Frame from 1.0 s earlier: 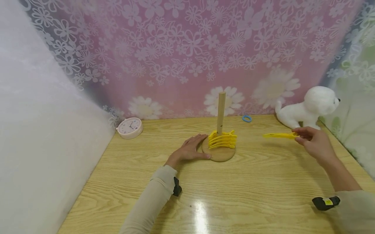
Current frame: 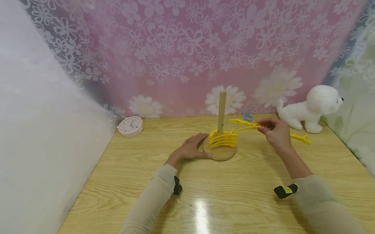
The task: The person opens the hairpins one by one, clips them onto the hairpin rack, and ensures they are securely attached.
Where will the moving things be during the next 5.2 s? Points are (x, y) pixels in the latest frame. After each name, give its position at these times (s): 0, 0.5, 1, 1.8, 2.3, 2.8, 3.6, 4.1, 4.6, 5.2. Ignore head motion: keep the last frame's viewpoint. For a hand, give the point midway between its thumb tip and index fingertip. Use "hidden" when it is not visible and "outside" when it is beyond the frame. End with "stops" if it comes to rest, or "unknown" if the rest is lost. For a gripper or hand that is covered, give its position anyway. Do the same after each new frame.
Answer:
yellow hairpin: (246, 125) (228, 129) (224, 131) stops
right hand: (262, 125) (243, 128) (239, 129) (236, 130) (239, 130) (258, 129) (295, 134) (307, 135) (302, 140) (301, 132)

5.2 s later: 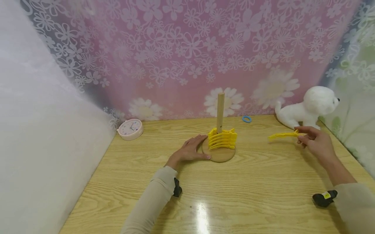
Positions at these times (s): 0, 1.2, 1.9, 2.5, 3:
yellow hairpin: (285, 135) (240, 124) (224, 127) (222, 129) (222, 130)
right hand: (298, 133) (255, 124) (239, 125) (237, 127) (236, 129)

